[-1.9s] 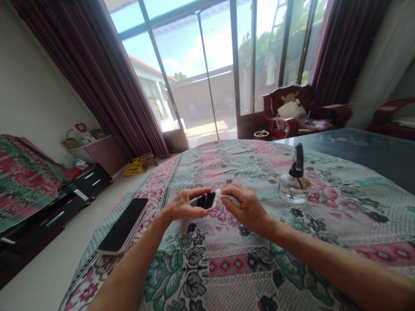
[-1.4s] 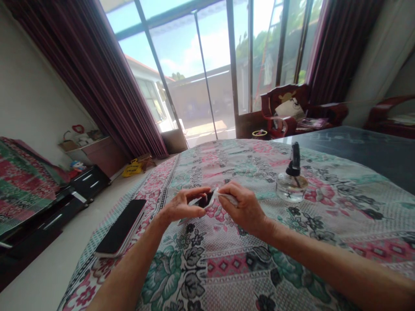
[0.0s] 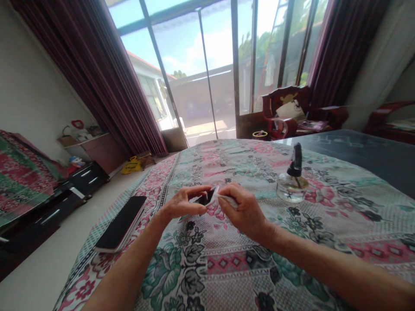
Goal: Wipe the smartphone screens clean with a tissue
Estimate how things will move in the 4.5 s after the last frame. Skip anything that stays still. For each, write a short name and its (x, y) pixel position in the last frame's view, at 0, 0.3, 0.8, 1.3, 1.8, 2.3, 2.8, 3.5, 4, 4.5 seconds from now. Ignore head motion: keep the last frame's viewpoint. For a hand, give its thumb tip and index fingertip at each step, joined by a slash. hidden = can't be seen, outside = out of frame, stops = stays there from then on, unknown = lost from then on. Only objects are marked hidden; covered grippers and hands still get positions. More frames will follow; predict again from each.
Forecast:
white smartphone: (199, 200) (200, 202) (201, 202) (200, 202) (200, 202) (201, 202) (204, 203) (207, 215) (206, 211) (200, 217)
white tissue: (222, 199) (224, 196) (224, 196) (223, 196) (223, 198) (223, 197) (246, 220) (253, 222) (251, 223) (238, 241)
left hand: (204, 211)/(211, 189) (205, 212)/(212, 191) (205, 212)/(212, 191) (205, 213)/(213, 191) (205, 212)/(212, 191) (205, 212)/(212, 191) (210, 215)/(216, 194) (207, 222)/(219, 202) (185, 203)/(188, 203) (208, 204)/(205, 186)
right hand: (222, 197)/(221, 200) (224, 193)/(223, 195) (224, 194)/(223, 196) (224, 195)/(223, 196) (223, 197)/(222, 198) (223, 196)/(222, 198) (227, 190)/(226, 191) (229, 194)/(228, 198) (226, 202)/(226, 208) (222, 236)/(212, 242)

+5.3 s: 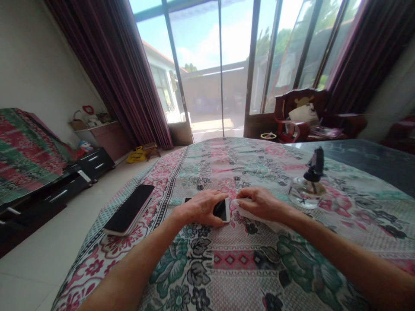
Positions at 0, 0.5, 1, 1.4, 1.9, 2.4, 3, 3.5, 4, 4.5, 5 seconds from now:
white smartphone: (209, 209) (206, 198) (208, 199) stops
white tissue: (253, 216) (255, 211) (237, 198) (236, 200) (236, 200) (237, 202) (237, 196) (240, 198) (255, 219) (239, 201) (240, 197)
left hand: (224, 225)/(231, 196) (211, 207)/(220, 180) (214, 210)/(222, 182) (214, 210)/(223, 180) (215, 211)/(224, 181) (215, 209)/(223, 181) (216, 211)/(226, 183) (216, 213)/(227, 185) (213, 211)/(226, 184) stops
right hand: (240, 201)/(237, 205) (240, 186)/(236, 189) (232, 196)/(230, 197) (232, 197)/(230, 199) (232, 197)/(231, 198) (232, 198)/(231, 201) (234, 194)/(233, 196) (236, 193)/(234, 194) (240, 187)/(237, 188) (233, 196)/(231, 197) (235, 193)/(233, 194)

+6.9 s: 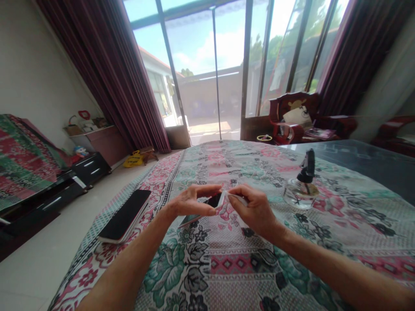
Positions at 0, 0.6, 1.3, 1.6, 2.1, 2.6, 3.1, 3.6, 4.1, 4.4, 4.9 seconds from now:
white smartphone: (206, 205) (206, 206) (203, 205) (207, 209) (195, 214) (196, 213) (200, 215) (201, 218) (206, 204) (209, 206) (212, 205)
white tissue: (236, 203) (237, 203) (234, 210) (245, 217) (259, 248) (262, 284) stops
left hand: (212, 214)/(221, 187) (214, 214)/(221, 187) (212, 212)/(219, 186) (215, 220)/(224, 193) (217, 207)/(213, 194) (201, 195)/(199, 198) (196, 201)/(200, 202) (216, 221)/(205, 203) (206, 217)/(217, 189) (211, 221)/(223, 194) (196, 206)/(200, 194)
right hand: (230, 197)/(228, 199) (230, 198)/(228, 200) (227, 205)/(224, 206) (233, 199)/(230, 201) (231, 218)/(241, 231) (221, 222)/(218, 226) (217, 223)/(211, 221) (234, 220)/(226, 222) (237, 211)/(233, 212) (240, 202)/(233, 198) (238, 202)/(229, 200)

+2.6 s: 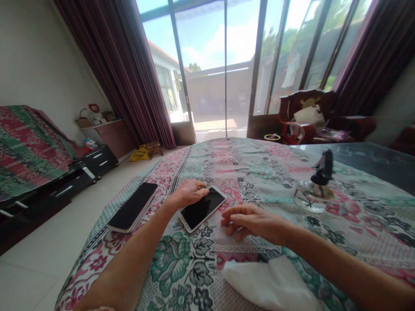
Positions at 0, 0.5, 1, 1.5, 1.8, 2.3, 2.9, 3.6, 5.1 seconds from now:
white smartphone: (202, 209) (206, 211) (207, 214) (213, 201) (216, 203) (219, 202) (224, 207) (226, 206) (265, 195)
left hand: (208, 191)/(206, 195) (203, 197)/(207, 199) (223, 219)/(211, 199) (214, 214)/(225, 186) (218, 218)/(231, 192) (202, 202)/(207, 191) (203, 197)/(212, 186) (218, 198)/(217, 188) unknown
right hand: (228, 220)/(225, 224) (225, 220)/(219, 218) (241, 219)/(233, 220) (245, 210)/(240, 210) (248, 201)/(241, 197) (246, 201)/(237, 199) (241, 200)/(234, 199) (242, 198)/(235, 197) (269, 204)/(266, 188)

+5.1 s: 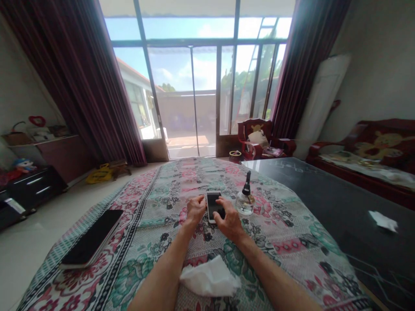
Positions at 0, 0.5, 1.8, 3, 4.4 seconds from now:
white smartphone: (215, 207) (216, 206) (224, 201) stops
dark blue smartphone: (93, 237) (93, 237) (93, 237) (93, 237) (100, 227)
right hand: (217, 214)/(215, 202) (220, 223)/(212, 205) (224, 217)/(217, 205) (218, 212)/(215, 205) (120, 218)/(117, 208)

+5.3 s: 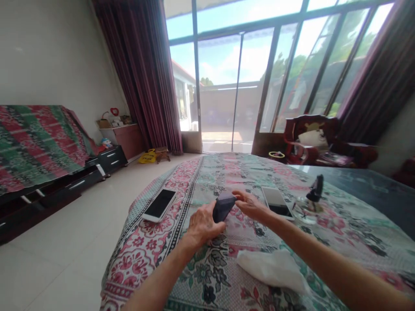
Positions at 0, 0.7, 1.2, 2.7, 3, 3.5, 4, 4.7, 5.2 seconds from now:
white tissue: (272, 269) (272, 269) (244, 272) (234, 215) (234, 215) (230, 206) (231, 206) (229, 194) (230, 222)
dark blue smartphone: (222, 209) (239, 211) stops
left hand: (220, 222)/(215, 201) (243, 230)/(231, 203) (234, 233)/(234, 205) (233, 237)/(231, 210) (231, 236)/(232, 211) stops
right hand: (235, 202)/(227, 192) (272, 276)/(248, 239) (256, 287)/(240, 280) (236, 216)/(234, 217) (235, 216)/(234, 220) (232, 205)/(233, 211) (232, 205)/(233, 211) (232, 193)/(233, 198) (231, 224)/(232, 230)

